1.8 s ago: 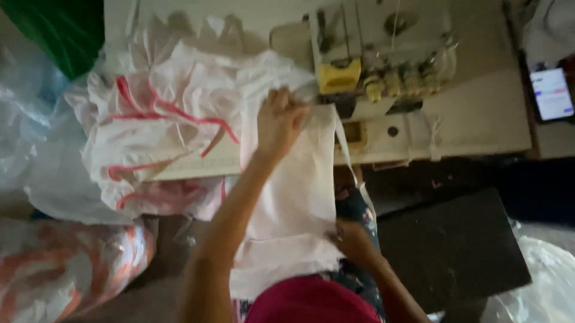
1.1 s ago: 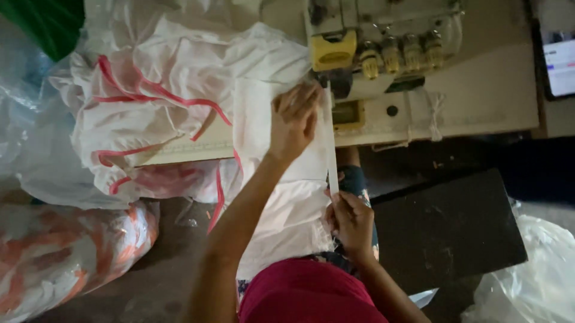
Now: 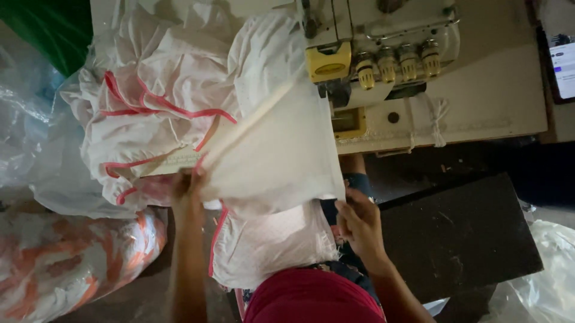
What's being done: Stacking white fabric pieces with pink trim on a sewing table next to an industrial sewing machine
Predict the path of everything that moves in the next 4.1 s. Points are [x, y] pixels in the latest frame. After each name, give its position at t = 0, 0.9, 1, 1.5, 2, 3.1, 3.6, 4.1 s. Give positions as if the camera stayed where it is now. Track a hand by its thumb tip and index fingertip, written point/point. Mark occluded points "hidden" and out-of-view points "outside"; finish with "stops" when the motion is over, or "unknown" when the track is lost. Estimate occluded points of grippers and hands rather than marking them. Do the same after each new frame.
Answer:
white elastic strip: [335, 157] [343, 169] [339, 134] [329, 133] [338, 151] [355, 161] [385, 164] [351, 142]
white fabric piece with pink trim: [274, 144] [269, 125] [271, 121] [272, 122] [273, 140] [200, 83] [238, 98] [238, 98]
white fabric piece with pink trim: [274, 242] [274, 242] [274, 242] [274, 242] [274, 242] [274, 242] [272, 230] [279, 225]
left hand: [201, 168]/[201, 178] [260, 168]/[253, 165] [254, 168]/[249, 171] [249, 174]/[243, 176] [217, 163]/[213, 170] [166, 73]/[122, 69] [291, 175]/[293, 176] [304, 162]/[304, 160]
right hand: [338, 202]/[334, 194] [339, 114]/[323, 121] [339, 141]/[328, 144] [321, 163]/[327, 164] [340, 194]/[334, 198] [388, 282]/[389, 282] [455, 178]/[453, 192] [326, 204]/[324, 198]

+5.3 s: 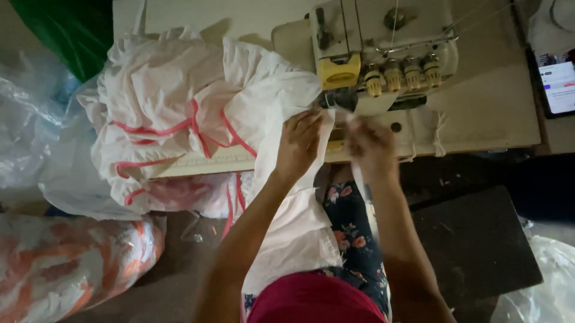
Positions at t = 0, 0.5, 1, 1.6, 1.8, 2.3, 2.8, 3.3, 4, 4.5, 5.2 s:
white elastic strip: [350, 130] [331, 163] [334, 160] [343, 155] [339, 141] [340, 141] [335, 166] [343, 160] [334, 119] [354, 168] [360, 167]
white fabric piece with pink trim: [283, 175] [294, 174] [297, 169] [289, 143] [278, 126] [287, 128] [283, 126] [290, 150] [266, 101] [232, 63] [212, 72]
left hand: [322, 122]/[325, 115] [315, 126]/[318, 111] [259, 196]/[250, 202] [208, 151]/[205, 156] [199, 126]/[196, 124] [254, 186]/[241, 177] [258, 179]/[252, 174] [234, 187]/[234, 194] [201, 112]/[201, 121] [211, 81]/[196, 86] [294, 184]/[295, 184]
right hand: [350, 127]/[348, 131] [334, 220]/[328, 225] [330, 217]/[328, 221] [345, 198]/[339, 196] [341, 164]/[334, 172] [337, 162]/[332, 160] [336, 213]/[338, 208] [341, 209]/[337, 210] [335, 135]/[330, 133] [388, 299]/[389, 294] [416, 202]/[415, 194]

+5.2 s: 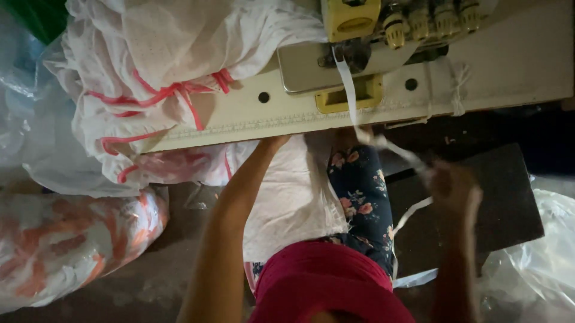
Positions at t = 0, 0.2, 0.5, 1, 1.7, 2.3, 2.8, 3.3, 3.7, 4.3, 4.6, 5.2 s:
white elastic strip: [373, 139] [362, 127] [362, 127] [357, 94] [343, 131] [353, 139] [351, 108] [352, 121] [343, 140] [350, 134] [354, 122] [348, 126]
white fabric piece with pink trim: [292, 196] [290, 201] [266, 166] [297, 161] [300, 152] [301, 135] [292, 117] [292, 104] [290, 95] [300, 128] [293, 112] [264, 50]
left hand: [298, 156]/[298, 156] [303, 156]/[302, 155] [230, 60]/[229, 59] [328, 90]/[333, 81] [270, 143]/[252, 146] [232, 185]/[225, 195] [193, 122]/[183, 127] [265, 160]/[251, 151] [265, 144]/[257, 155] [240, 167]/[236, 177] [223, 136]/[222, 146] [187, 67]/[184, 70]
right hand: [432, 174]/[431, 166] [352, 187]/[350, 176] [291, 222]/[310, 213] [359, 97]/[357, 97] [344, 207]/[341, 207] [355, 201]/[357, 210] [349, 137]/[348, 127] [351, 132]/[349, 128] [345, 203]/[347, 198] [349, 184]/[344, 188] [354, 156]/[347, 168] [356, 170]/[348, 181]

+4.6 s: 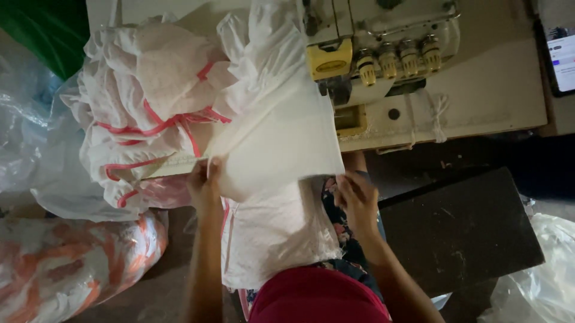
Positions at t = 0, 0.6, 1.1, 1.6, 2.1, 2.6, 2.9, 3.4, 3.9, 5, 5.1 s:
white elastic strip: [336, 144] [332, 147] [397, 124] [350, 146] [350, 146] [344, 124] [331, 156] [329, 149] [336, 162] [328, 141] [326, 141]
white fabric piece with pink trim: [277, 135] [250, 81] [245, 71] [245, 71] [245, 71] [245, 71] [245, 71] [245, 71] [245, 71] hidden hidden
white fabric piece with pink trim: [277, 233] [277, 233] [282, 224] [278, 223] [277, 174] [280, 188] [287, 180] [289, 166] [284, 154] [278, 123] [277, 124]
left hand: [217, 158]/[216, 167] [185, 96]/[182, 98] [295, 173]/[295, 176] [298, 167]/[298, 167] [300, 87]/[300, 85] [317, 120]/[319, 113] [309, 117]/[313, 107] [251, 186]/[241, 194] [212, 186]/[205, 188] [266, 178]/[257, 167] [268, 175]/[264, 176]
right hand: [338, 175]/[333, 187] [341, 188]/[335, 200] [396, 150]/[391, 153] [309, 197]/[322, 191] [315, 231]/[316, 226] [350, 136]/[341, 148] [335, 204]/[327, 206] [328, 200]/[329, 199] [340, 213]/[339, 202] [323, 171]/[331, 159] [317, 172]/[319, 170]

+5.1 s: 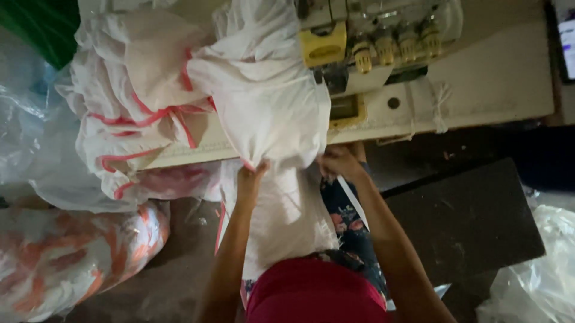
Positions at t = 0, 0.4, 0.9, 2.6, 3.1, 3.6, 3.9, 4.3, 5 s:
white elastic strip: [325, 130] [333, 152] [328, 134] [336, 129] [348, 119] [358, 111] [354, 153] [326, 153] [326, 153]
white fabric piece with pink trim: [274, 112] [281, 149] [264, 113] [222, 54] stops
white fabric piece with pink trim: [286, 220] [286, 220] [286, 220] [286, 220] [286, 220] [286, 220] [219, 216] [226, 231] [181, 188]
bunch of pink-trimmed white fabric: [135, 109] [135, 109] [135, 109] [103, 101] [72, 78] [42, 102] [81, 113] stops
left hand: [266, 165]/[262, 166] [232, 193]/[229, 197] [209, 135]/[205, 142] [158, 82]/[73, 71] [61, 92]/[9, 98] [121, 147]/[107, 130] [266, 155]/[265, 159] [276, 153]/[278, 153] [246, 72]/[250, 66]
right hand: [316, 162]/[318, 160] [339, 212]/[336, 203] [329, 153]/[333, 133] [347, 213]/[356, 213] unknown

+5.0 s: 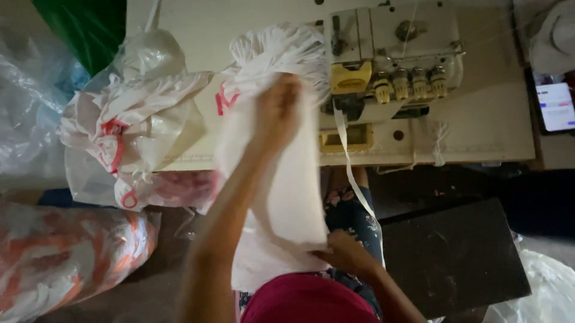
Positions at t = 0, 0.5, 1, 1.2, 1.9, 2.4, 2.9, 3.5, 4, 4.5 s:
white elastic strip: [350, 175] [367, 155] [345, 175] [342, 183] [350, 172] [343, 135] [339, 174] [345, 166] [341, 125] [354, 177]
white fabric piece with pink trim: [274, 175] [291, 189] [299, 187] [295, 181] [293, 171] [277, 144] [282, 143] [294, 163] [276, 121] [276, 89]
left hand: [295, 96]/[300, 92] [328, 133]/[334, 122] [319, 140]/[324, 124] [268, 174]/[253, 180] [225, 182]/[223, 184] [202, 113]/[200, 118] [248, 187]/[239, 188] [236, 178]/[234, 188] [219, 112]/[217, 119] [259, 83]/[236, 75]
right hand: [306, 247]/[320, 255] [365, 121]/[357, 129] [347, 222]/[343, 232] [340, 243]/[337, 236] [348, 219]/[348, 229] [341, 154]/[341, 157] [339, 204]/[343, 200] [345, 210]/[343, 204] [340, 140]/[338, 139] [374, 275]/[374, 277]

